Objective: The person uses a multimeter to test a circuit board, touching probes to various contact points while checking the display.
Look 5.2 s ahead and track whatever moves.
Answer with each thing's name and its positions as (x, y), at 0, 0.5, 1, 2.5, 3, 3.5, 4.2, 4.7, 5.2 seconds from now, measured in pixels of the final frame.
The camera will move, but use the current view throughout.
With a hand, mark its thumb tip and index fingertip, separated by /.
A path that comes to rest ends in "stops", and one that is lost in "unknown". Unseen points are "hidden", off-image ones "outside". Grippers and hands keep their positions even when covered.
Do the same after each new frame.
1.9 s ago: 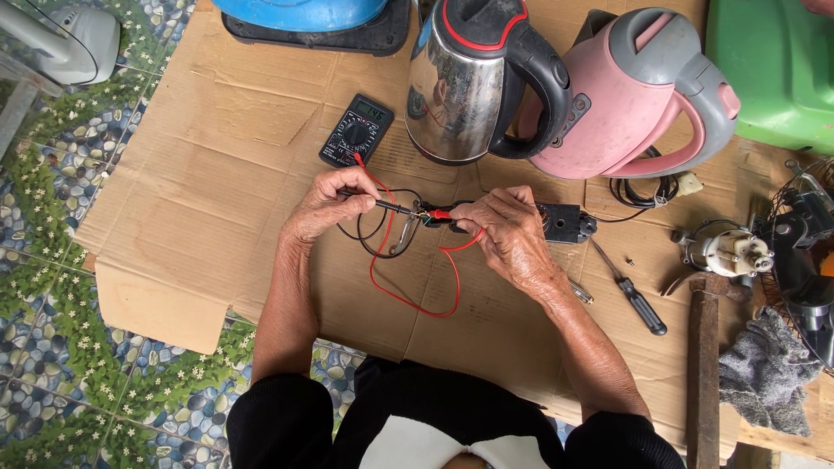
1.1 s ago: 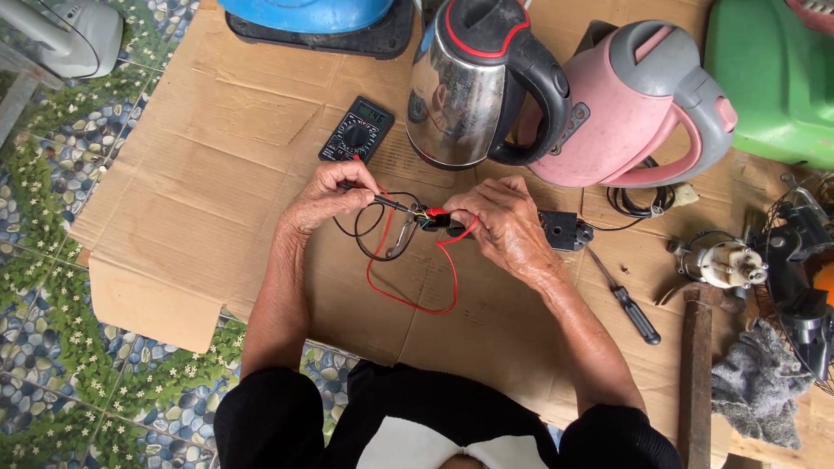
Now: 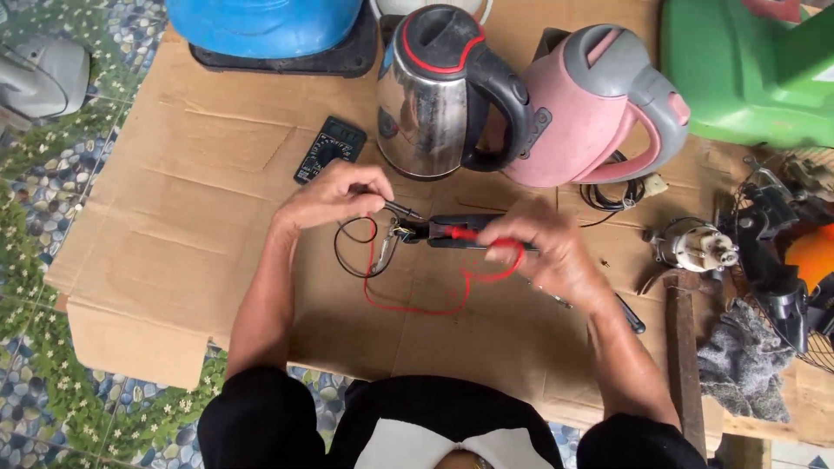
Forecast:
black digital multimeter: (330, 151) (330, 151) (330, 151) (330, 151) (330, 151) (326, 144) (351, 152) (343, 156) (322, 156)
black test probe: (394, 207) (417, 189) (421, 180) hidden (509, 214) (566, 214) (542, 243) (561, 224) (536, 186)
red test probe: (463, 234) (514, 258) stops
black plastic housing with wires: (472, 229) (489, 225) (487, 213) (495, 177) (506, 175) (506, 175) (506, 175) (506, 175) (493, 177)
left hand: (383, 204)/(388, 201) (405, 197)/(421, 188) (422, 167)/(401, 164) (402, 183)/(410, 186) (404, 217)/(394, 196) (361, 186)/(301, 130) (371, 202)/(318, 156) (365, 196)/(318, 164) (346, 202)/(299, 162)
right hand: (482, 252)/(479, 242) (515, 253)/(515, 212) (498, 240)/(498, 187) (499, 211)/(506, 162) (507, 214)/(490, 221) (556, 221)/(538, 229) (534, 250)/(517, 258) (550, 226)/(539, 224) (496, 199)/(498, 158)

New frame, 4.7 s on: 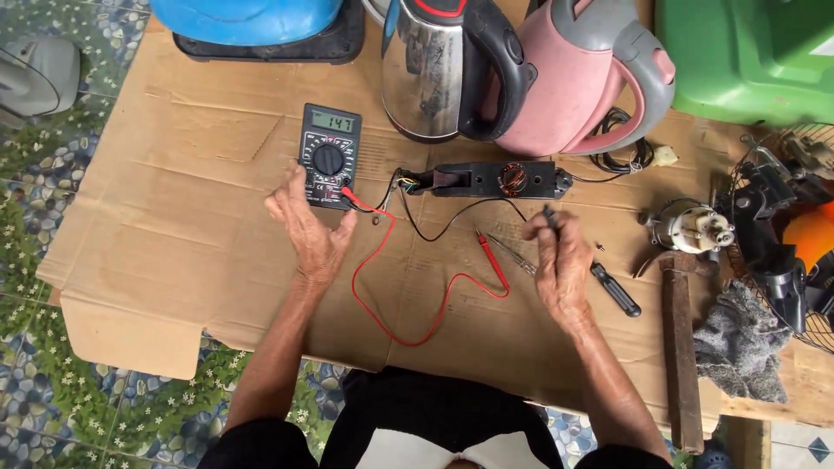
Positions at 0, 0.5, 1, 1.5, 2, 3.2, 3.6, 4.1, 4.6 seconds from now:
black digital multimeter: (328, 156) (308, 156) (329, 186) (437, 214) (444, 205) (446, 219) (449, 224) (463, 224) (463, 224)
black test probe: (553, 221) (527, 183) (504, 148) (490, 161) (499, 157) (485, 139) (516, 132) (452, 188) (387, 190)
black plastic housing with wires: (493, 180) (482, 175) (500, 146) (490, 149) (494, 156) (479, 155) (486, 156) (512, 160) (512, 160)
left hand: (353, 196)/(303, 166) (335, 203)/(284, 164) (354, 232)/(305, 195) (437, 260)/(413, 216) (447, 254)/(425, 201) (457, 271)/(423, 216) (444, 282)/(424, 220) (447, 213)/(439, 155) (384, 205)/(387, 191)
right hand: (541, 224)/(530, 221) (487, 196)/(488, 154) (512, 175)/(525, 135) (491, 177)/(509, 135) (499, 190)/(512, 138) (492, 171)/(492, 134) (519, 163)/(525, 128) (461, 194)/(448, 182) (498, 242)/(503, 224)

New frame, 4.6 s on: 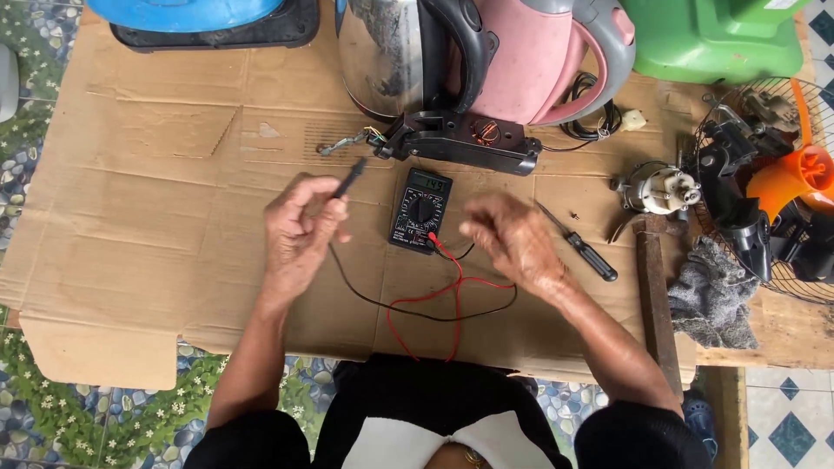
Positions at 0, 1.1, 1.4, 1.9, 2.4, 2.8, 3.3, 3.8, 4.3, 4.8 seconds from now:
black test probe: (345, 184) (317, 135) (324, 136) (321, 144) (324, 143) (324, 141) (323, 146) (334, 145) stops
red test probe: (466, 246) (466, 246) (466, 246) (466, 246) (466, 246) (466, 246) (526, 201) (411, 131) (403, 125) (400, 131)
clear tester screwdriver: hidden (544, 199) (503, 136) (466, 144) (528, 213) (534, 218) (521, 208) stops
left hand: (343, 199)/(345, 185) (312, 135)/(316, 132) (325, 137)/(325, 132) (323, 142)/(322, 138) (324, 142)/(324, 138) (325, 141)/(325, 137) (322, 144)/(322, 140) (330, 147)/(329, 142) stops
right hand: (466, 227)/(469, 209) (561, 219)/(562, 208) (522, 147)/(526, 126) (475, 136)/(472, 126) (533, 225)/(515, 217) (515, 263)/(526, 256) (541, 227)/(543, 218) (443, 131)/(438, 121) (435, 132)/(426, 124) (425, 127)/(419, 123)

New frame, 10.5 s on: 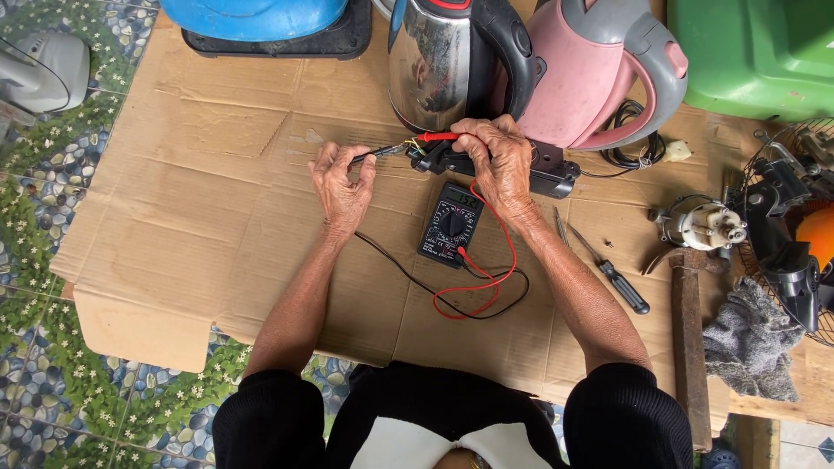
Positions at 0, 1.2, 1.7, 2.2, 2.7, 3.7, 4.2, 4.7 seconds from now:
red test probe: (440, 137) (440, 135) (439, 134) (429, 142) (424, 146) (427, 148) (428, 149) (442, 139)
right hand: (459, 133)/(449, 126) (457, 133)/(448, 127) (459, 132)/(449, 127) (447, 140)/(438, 135) (443, 148)/(432, 141) (443, 151)/(430, 144) (446, 150)/(433, 144) (460, 142)/(450, 134)

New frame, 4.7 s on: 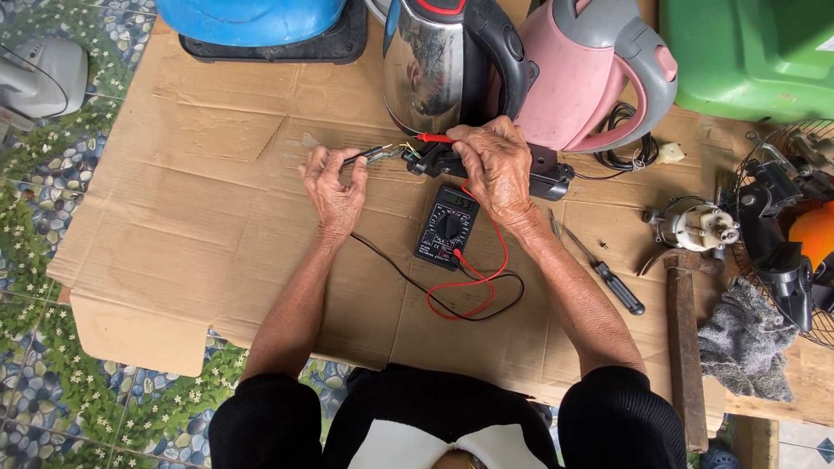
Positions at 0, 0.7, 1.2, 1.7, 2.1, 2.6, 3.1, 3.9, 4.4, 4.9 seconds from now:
red test probe: (439, 138) (425, 143) stops
right hand: (457, 141)/(447, 134) (446, 145)/(434, 138) stops

